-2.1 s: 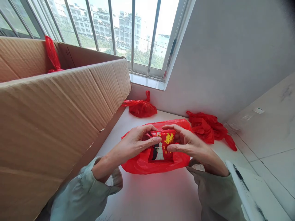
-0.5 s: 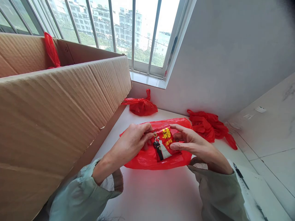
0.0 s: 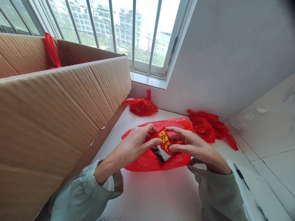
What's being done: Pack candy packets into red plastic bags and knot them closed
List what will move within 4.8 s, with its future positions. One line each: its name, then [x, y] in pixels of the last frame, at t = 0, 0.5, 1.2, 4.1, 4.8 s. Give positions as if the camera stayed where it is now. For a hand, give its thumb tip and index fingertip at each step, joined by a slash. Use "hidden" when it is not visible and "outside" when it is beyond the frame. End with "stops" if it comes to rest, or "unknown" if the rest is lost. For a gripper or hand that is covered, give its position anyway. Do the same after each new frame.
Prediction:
red plastic bag: [154, 160] [154, 160] [154, 160] [162, 154] [165, 148]
red candy packet with bride and groom picture: [163, 146] [163, 140] [166, 133] [163, 136] [154, 153]
left hand: [162, 138]/[156, 141] [160, 131]/[156, 135] [150, 128]/[151, 133] [128, 155]/[147, 141] [129, 158]/[150, 147]
right hand: [170, 147]/[163, 133] [169, 141]/[163, 125] [171, 139]/[167, 130] [170, 138]/[165, 133] unknown

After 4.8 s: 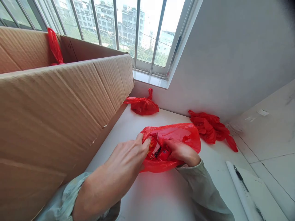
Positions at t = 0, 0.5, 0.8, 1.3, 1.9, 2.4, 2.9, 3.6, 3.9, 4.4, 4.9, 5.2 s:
red plastic bag: [167, 147] [169, 150] [167, 156] [167, 156] [167, 156] [167, 156] [167, 156] [167, 149] [166, 147] [165, 148] [187, 155] [194, 147]
red candy packet with black characters: hidden [172, 138] [170, 148] [165, 139] [166, 135] [169, 138] [172, 141] [170, 148] stops
left hand: [130, 156]/[152, 146] [156, 151]/[168, 152] [165, 149]/[167, 148] [164, 138]/[164, 143] [167, 135]/[161, 145] [169, 139]/[166, 144] [165, 140]/[165, 139] [125, 163]/[150, 147] [119, 165]/[148, 145] [148, 128]/[148, 121] [162, 115]/[155, 84] [160, 122]/[155, 71]

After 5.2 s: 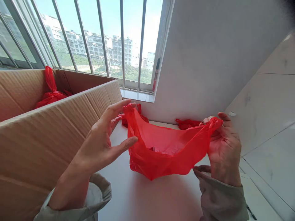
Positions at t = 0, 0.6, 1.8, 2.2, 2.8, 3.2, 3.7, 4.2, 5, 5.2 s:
red plastic bag: [164, 152] [159, 153] [170, 155] [162, 166] [155, 164] [146, 164] [151, 172] [149, 168] [160, 151] [160, 157]
left hand: [138, 136]/[131, 101] [137, 158]/[139, 118] [148, 122]/[139, 132] [183, 171]/[175, 165] [162, 132]/[161, 151] [166, 158]/[162, 155] [148, 141]/[151, 147] [155, 141]/[147, 147] [136, 148]/[130, 154] [138, 149]/[130, 154]
right hand: [214, 122]/[219, 115] [196, 140]/[191, 136] [207, 123]/[209, 120] [166, 153]/[155, 155] [172, 133]/[173, 133] [173, 141]/[172, 140] [160, 138]/[153, 129] [164, 138]/[161, 142] [181, 135]/[178, 136] [179, 136]/[175, 137]

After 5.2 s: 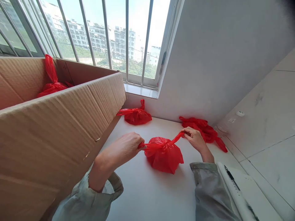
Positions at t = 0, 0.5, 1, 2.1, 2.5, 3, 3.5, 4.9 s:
red plastic bag: [164, 155] [164, 159] [158, 154] [144, 150] [138, 141] [131, 121] [135, 122] [133, 128]
red plastic bag: [195, 128] [195, 128] [195, 128] [195, 128] [195, 128] [195, 128] [192, 131] [157, 161]
left hand: [141, 146]/[133, 151] [154, 182]/[151, 169] [132, 136]/[139, 140] unknown
right hand: [183, 134]/[179, 135] [175, 151]/[173, 146] [169, 144]/[169, 148] [151, 136]/[150, 139] [148, 132]/[148, 135] [138, 117]/[135, 116] [189, 127]/[193, 124] [162, 154]/[163, 151]

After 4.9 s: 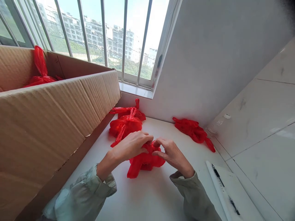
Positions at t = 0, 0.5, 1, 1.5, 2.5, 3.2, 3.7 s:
red plastic bag: [147, 158] [145, 155] [149, 157] [146, 157] [146, 153] [146, 151] [149, 147]
left hand: [147, 148]/[144, 147] [135, 145]/[138, 144] [142, 145]/[145, 151] [145, 147]/[145, 151] [148, 144]/[144, 144] [143, 121]/[144, 131] [135, 122]/[135, 130]
right hand: [153, 153]/[154, 150] [161, 151]/[164, 152] [159, 152]/[163, 155] [155, 154]/[155, 148] [160, 144]/[160, 145] [173, 133]/[172, 133] [194, 136]/[197, 133]

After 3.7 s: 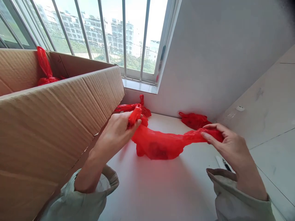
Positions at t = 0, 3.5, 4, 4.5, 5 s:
red plastic bag: [159, 145] [164, 148] [166, 158] [166, 158] [169, 161]
small dark red candy packet: hidden hidden [160, 152] [162, 150] [165, 150]
left hand: [142, 119]/[141, 127] [158, 138]/[151, 131] [151, 158]/[156, 153] [150, 157]/[157, 151] [153, 168]/[161, 157]
right hand: [204, 131]/[207, 127] [164, 152]/[163, 154] [164, 154]/[160, 154] [166, 149]/[166, 154] [174, 153]/[166, 148]

